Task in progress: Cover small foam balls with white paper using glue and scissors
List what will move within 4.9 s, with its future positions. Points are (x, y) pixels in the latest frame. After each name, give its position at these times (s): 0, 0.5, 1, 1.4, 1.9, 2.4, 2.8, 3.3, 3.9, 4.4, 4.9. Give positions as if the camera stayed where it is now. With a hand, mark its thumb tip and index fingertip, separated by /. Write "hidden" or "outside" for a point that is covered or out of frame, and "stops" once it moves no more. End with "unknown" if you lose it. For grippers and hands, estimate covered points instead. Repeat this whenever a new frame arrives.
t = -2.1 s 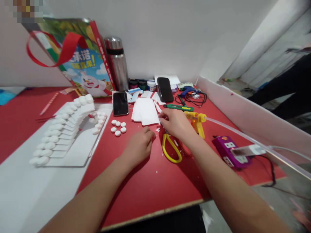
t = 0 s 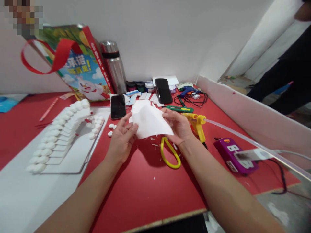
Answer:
white tissue paper sheet: (150, 122) (148, 148) (154, 136) (153, 130) (152, 130) (154, 136) (154, 137) (153, 131) (157, 136) (152, 132) (155, 140)
left hand: (138, 122)/(133, 113) (140, 129)/(138, 116) (140, 127)/(139, 126) (133, 126)/(136, 123) (134, 124)/(136, 122) (134, 126)/(138, 124) (141, 129)/(139, 119) (139, 127)/(140, 123) (144, 130)/(144, 125) (141, 129)/(141, 125) (141, 131)/(141, 127)
right hand: (163, 115)/(163, 115) (154, 111)/(150, 129) (149, 131)/(148, 128) (156, 124)/(150, 121) (152, 122)/(150, 122) (156, 125)/(152, 124) (149, 127)/(150, 122) (152, 127)/(148, 122) (154, 132)/(150, 124) (156, 129)/(151, 127) (165, 108)/(159, 117)

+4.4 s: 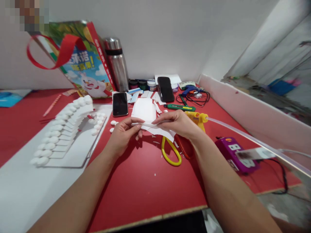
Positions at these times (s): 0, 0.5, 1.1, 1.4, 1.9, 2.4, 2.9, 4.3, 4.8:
white tissue paper sheet: (155, 129) (157, 137) (166, 141) (157, 136) (149, 128) (146, 130) (147, 133) (145, 131) (145, 130)
left hand: (143, 126)/(143, 122) (143, 128)/(143, 124) (148, 132)/(151, 134) (145, 133)/(150, 134) (148, 131)/(148, 134) (147, 130)/(145, 138) (145, 133)/(140, 139) (144, 131)/(140, 137) (144, 129)/(140, 136)
right hand: (159, 126)/(153, 124) (168, 105)/(161, 114) (147, 132)/(154, 138) (147, 132)/(154, 136) (149, 129)/(155, 133) (150, 131)/(153, 135) (149, 135)/(155, 139) (148, 132)/(152, 137) (147, 128)/(152, 134)

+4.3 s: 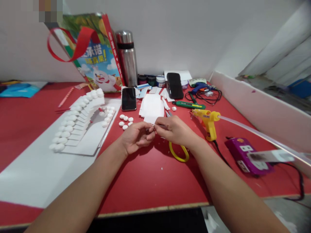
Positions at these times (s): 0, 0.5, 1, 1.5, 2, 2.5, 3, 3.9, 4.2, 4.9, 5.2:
white tissue paper sheet: (155, 126) (154, 125) (155, 123) (155, 124) (176, 146) (155, 123) (168, 134) (167, 133) (166, 132) (154, 122) (170, 140)
left hand: (153, 126)/(149, 131) (153, 124)/(149, 131) (153, 123)/(150, 130) (150, 126)/(150, 129) (151, 128)/(153, 128) (153, 122)/(159, 124) (152, 120)/(156, 122) (153, 120)/(157, 123) (152, 119)/(155, 123) (152, 121)/(155, 125) (153, 122)/(155, 125)
right hand: (157, 127)/(160, 132) (156, 123)/(161, 129) (157, 122)/(160, 129) (156, 123)/(161, 130) (156, 122)/(162, 129) (153, 120)/(157, 131) (155, 117)/(156, 121) (153, 121)/(158, 122) (154, 120)/(156, 122) stops

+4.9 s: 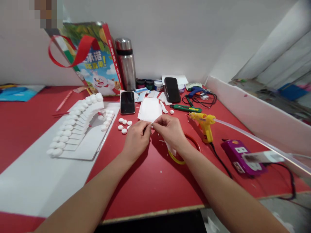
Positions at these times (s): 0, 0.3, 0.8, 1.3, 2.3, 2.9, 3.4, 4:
white tissue paper sheet: (153, 125) (169, 143) (164, 142) (167, 140) (163, 135) (165, 138) (162, 143) (159, 134)
left hand: (151, 124)/(153, 128) (152, 126)/(154, 129) (152, 126)/(152, 125) (153, 124)/(156, 123) (151, 123)/(154, 122) (152, 124)/(155, 125) (150, 124)/(153, 122) (151, 123)/(155, 122)

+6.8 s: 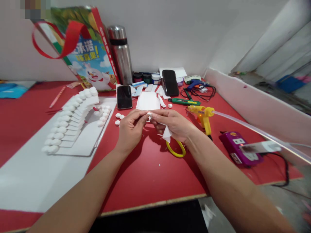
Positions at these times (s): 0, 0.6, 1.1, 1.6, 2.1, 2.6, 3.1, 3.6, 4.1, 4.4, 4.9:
white tissue paper sheet: (151, 116) (148, 113) (151, 115) (150, 114) (161, 122) (160, 120) (152, 114) (152, 116) (151, 114) (148, 113) (159, 122)
right hand: (150, 114)/(147, 116) (149, 115)/(152, 120) (150, 114)/(152, 117) (149, 116)/(152, 119) (155, 112)/(146, 116) (154, 111)/(148, 114) (149, 114)/(151, 113) (149, 114)/(153, 119) (151, 114)/(152, 118) (149, 113)/(151, 116) (154, 107)/(150, 116)

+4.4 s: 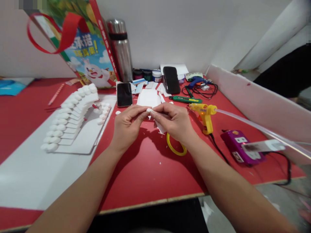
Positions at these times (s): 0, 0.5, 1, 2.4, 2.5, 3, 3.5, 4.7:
white tissue paper sheet: (150, 111) (161, 120) (150, 112) (150, 110) (150, 111) (152, 114) (154, 111) (159, 122)
right hand: (151, 110)/(152, 114) (156, 105)/(151, 114) (151, 113)/(148, 120) (152, 113)/(150, 119) (153, 113)/(150, 119) (151, 113)/(151, 120) (153, 112)/(153, 113) (151, 119)/(151, 120)

